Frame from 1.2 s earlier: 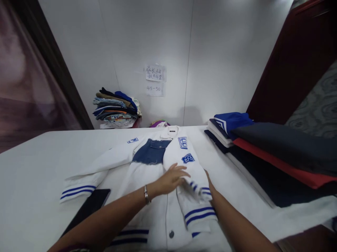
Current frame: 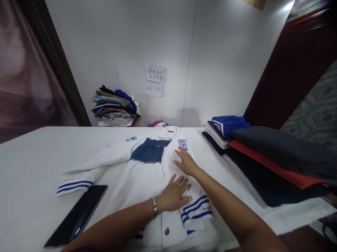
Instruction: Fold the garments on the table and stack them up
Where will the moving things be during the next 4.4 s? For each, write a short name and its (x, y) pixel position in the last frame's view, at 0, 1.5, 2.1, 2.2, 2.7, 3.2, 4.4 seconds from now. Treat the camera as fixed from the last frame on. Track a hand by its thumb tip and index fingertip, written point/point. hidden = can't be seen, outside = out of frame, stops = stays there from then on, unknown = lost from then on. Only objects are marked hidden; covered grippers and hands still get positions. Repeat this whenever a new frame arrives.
white jacket with blue stripes and patches: (159, 175) (159, 171) (155, 175) (155, 175) (155, 176) (155, 176) (165, 180)
left hand: (191, 200)/(193, 186) (163, 148)/(163, 150) (118, 145)/(115, 145) (108, 149)/(102, 149) (99, 159)/(93, 162) (82, 176)/(80, 173) (141, 188)/(145, 178)
right hand: (174, 162)/(174, 151) (179, 151)/(184, 147) (180, 153)/(185, 147) (180, 152)/(185, 147) (180, 152)/(185, 148) (180, 152)/(185, 147) (182, 156)/(181, 152)

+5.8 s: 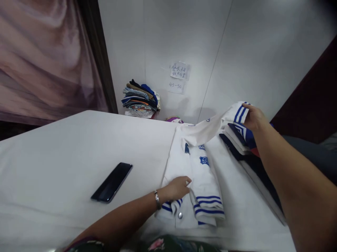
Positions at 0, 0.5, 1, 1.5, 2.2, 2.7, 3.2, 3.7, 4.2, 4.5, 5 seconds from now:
left hand: (189, 190)/(192, 184) (176, 155)/(181, 161) (178, 166)/(180, 164) (176, 172)/(178, 162) (174, 175)/(177, 170) (176, 173)/(178, 169) (177, 169)/(178, 169) (175, 212)/(182, 193) (180, 203)/(187, 195) (172, 193)/(173, 181) (177, 186)/(175, 180)
right hand: (243, 105)/(237, 107) (189, 165)/(185, 166) (171, 173)/(166, 173) (173, 143)/(175, 135) (180, 146)/(183, 141) (185, 156)/(185, 152) (199, 187)/(195, 182) (202, 198)/(197, 187) (199, 204)/(193, 193) (212, 195)/(208, 185) (214, 194)/(221, 183)

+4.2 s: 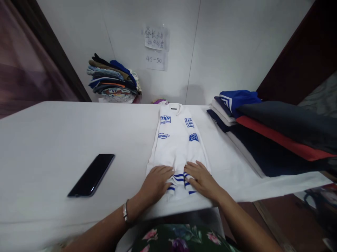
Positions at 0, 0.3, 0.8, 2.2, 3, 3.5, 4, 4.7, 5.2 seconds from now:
white jacket with blue stripes and patches: (178, 147) (177, 146) (177, 147) (161, 152) (155, 155) (158, 156) (162, 158) stops
left hand: (169, 181)/(175, 173) (159, 174)/(160, 163) (162, 167)/(162, 162) unknown
right hand: (188, 178)/(181, 170) (199, 168)/(195, 159) (201, 166)/(208, 156) (188, 124)/(190, 125) (204, 150)/(204, 147) (220, 174)/(218, 173) unknown

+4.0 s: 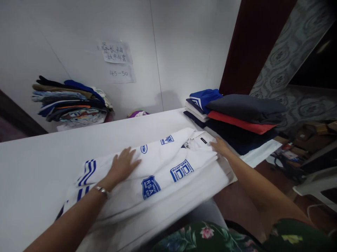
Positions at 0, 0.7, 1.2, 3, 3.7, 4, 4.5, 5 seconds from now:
left hand: (137, 159)/(133, 152) (143, 167)/(141, 158) (143, 161)/(141, 156) (138, 151)/(135, 153) (148, 156)/(146, 152) (163, 188)/(163, 180) (159, 185)/(163, 180) (161, 185)/(162, 179)

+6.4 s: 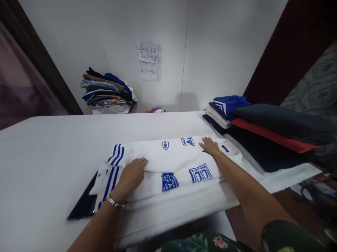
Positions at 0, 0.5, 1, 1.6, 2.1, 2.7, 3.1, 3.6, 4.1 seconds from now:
left hand: (137, 168)/(146, 161) (138, 168)/(146, 161) (137, 167)/(145, 160) (139, 168)/(147, 163) (135, 168)/(141, 166) (115, 156)/(107, 153) (124, 158)/(112, 154) (123, 156)/(111, 144) (120, 165)/(114, 146)
right hand: (199, 143)/(200, 139) (194, 143)/(195, 138) (204, 142)/(204, 138) (178, 159)/(177, 149) (181, 158)/(179, 150) stops

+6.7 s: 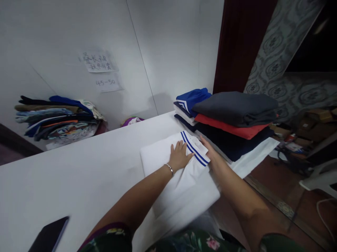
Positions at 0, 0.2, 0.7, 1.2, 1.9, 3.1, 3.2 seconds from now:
white jacket with blue stripes and patches: (171, 168) (172, 167) (174, 168) (174, 168) (171, 170) (155, 174) (156, 178)
left hand: (194, 153)/(186, 143) (193, 152)/(187, 144) (160, 150)/(156, 147) (151, 149)/(144, 148) (155, 146)/(153, 150) (130, 180)/(134, 179) (130, 185)/(134, 184)
right hand: (198, 134)/(191, 139) (200, 138)/(197, 138) (203, 156)/(200, 148) (190, 165)/(188, 155) (197, 156)/(201, 146) (176, 171)/(175, 160) (178, 174)/(177, 163)

